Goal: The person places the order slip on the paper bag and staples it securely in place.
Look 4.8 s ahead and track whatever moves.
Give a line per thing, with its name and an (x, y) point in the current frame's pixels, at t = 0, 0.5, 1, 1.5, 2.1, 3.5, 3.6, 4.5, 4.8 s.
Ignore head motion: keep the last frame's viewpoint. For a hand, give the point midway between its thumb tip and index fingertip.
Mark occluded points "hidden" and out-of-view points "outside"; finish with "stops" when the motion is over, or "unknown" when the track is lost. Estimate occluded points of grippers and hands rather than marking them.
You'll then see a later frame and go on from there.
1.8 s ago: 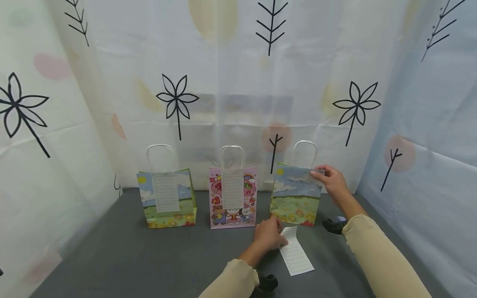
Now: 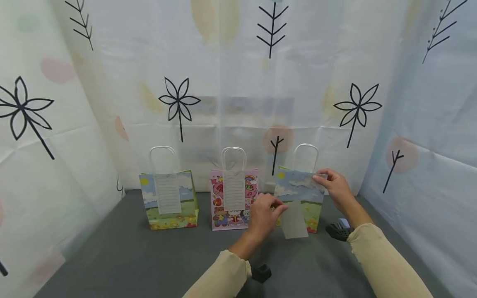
white order slip: (294, 219) (296, 202) stops
left hand: (285, 207) (291, 190) (292, 185) (293, 181) stops
right hand: (313, 177) (315, 178) (315, 179) (313, 179) (312, 181) (311, 182) (311, 182) (337, 195) (346, 208)

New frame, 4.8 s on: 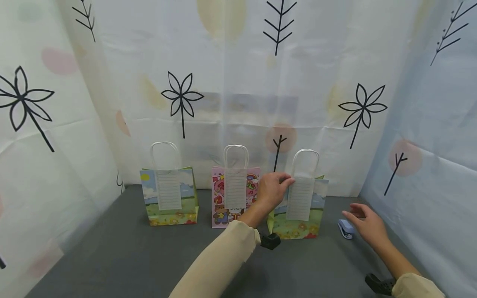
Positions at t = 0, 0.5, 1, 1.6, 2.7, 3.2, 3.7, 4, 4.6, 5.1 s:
small blue stapler: (346, 228) (346, 228) (345, 228) (340, 227) (338, 232) (340, 221) (343, 206) (341, 198) (322, 182) (310, 176)

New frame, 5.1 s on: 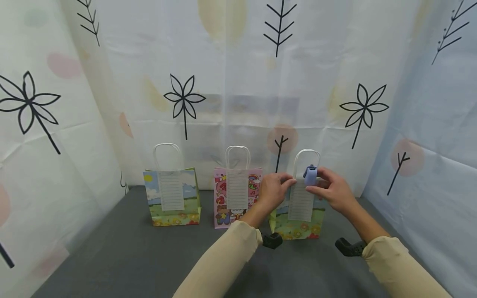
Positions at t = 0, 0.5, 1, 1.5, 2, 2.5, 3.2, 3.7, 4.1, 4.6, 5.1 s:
small blue stapler: (311, 175) (305, 177) (305, 179) (305, 180) (304, 180) (304, 180) (305, 180) (309, 178) (321, 183) (336, 197) (347, 212)
right hand: (307, 180) (303, 181) (304, 184) (303, 184) (303, 185) (304, 186) (304, 186) (307, 183) (318, 187) (333, 202) (346, 217)

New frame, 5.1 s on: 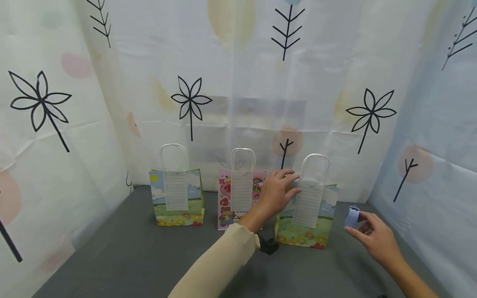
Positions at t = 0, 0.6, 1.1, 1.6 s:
small blue stapler: (353, 218) (355, 227) (355, 235) (356, 234)
left hand: (301, 183) (293, 190) (273, 211) (247, 220)
right hand: (351, 223) (356, 232) (356, 240) (357, 238)

